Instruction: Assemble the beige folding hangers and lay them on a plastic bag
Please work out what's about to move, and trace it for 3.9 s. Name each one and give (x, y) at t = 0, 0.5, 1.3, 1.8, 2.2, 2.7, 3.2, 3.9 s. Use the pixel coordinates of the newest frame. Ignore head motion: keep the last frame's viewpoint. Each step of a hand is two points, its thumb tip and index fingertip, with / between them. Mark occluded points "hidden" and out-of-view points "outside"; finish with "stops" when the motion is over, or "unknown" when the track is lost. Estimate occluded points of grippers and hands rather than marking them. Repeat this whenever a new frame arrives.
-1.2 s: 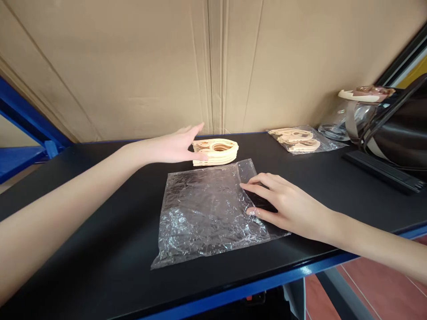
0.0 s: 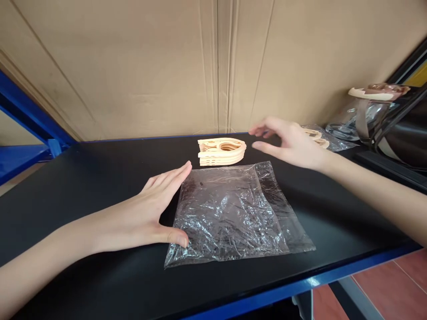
beige folding hanger: (222, 144) (222, 144) (290, 187) (254, 187) (239, 187) (218, 185) (218, 189) (218, 189)
beige folding hanger: hidden hidden (222, 147) (222, 147) (222, 147) (222, 147) (222, 147) (261, 146)
left hand: (195, 237)/(189, 166) (190, 234)/(189, 172) (189, 236)/(190, 172) (185, 235)/(189, 172) unknown
right hand: (255, 148)/(248, 138) (228, 160)/(218, 132) (299, 202)/(286, 166) (270, 203)/(259, 168) (263, 196)/(261, 173) (240, 190)/(250, 170) (253, 154)/(249, 146) (269, 163)/(257, 119)

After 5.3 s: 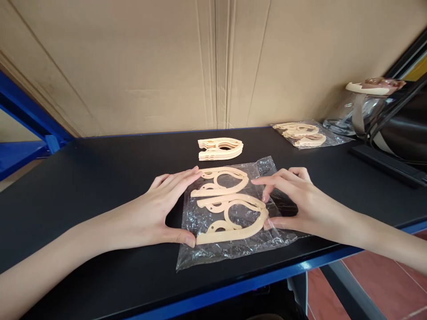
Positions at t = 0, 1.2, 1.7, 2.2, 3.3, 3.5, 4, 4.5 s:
beige folding hanger: (220, 144) (220, 144) (264, 143) hidden (236, 182) (229, 182) (222, 180) (219, 175)
left hand: (200, 238)/(202, 170) (200, 238)/(201, 170) (200, 238)/(201, 169) (200, 238)/(201, 170) (198, 213)/(201, 167) (199, 211)/(202, 167) (204, 218)/(207, 173) (204, 224)/(205, 166)
right hand: (263, 226)/(250, 186) (227, 161)/(215, 128) (268, 158)/(258, 123) unknown

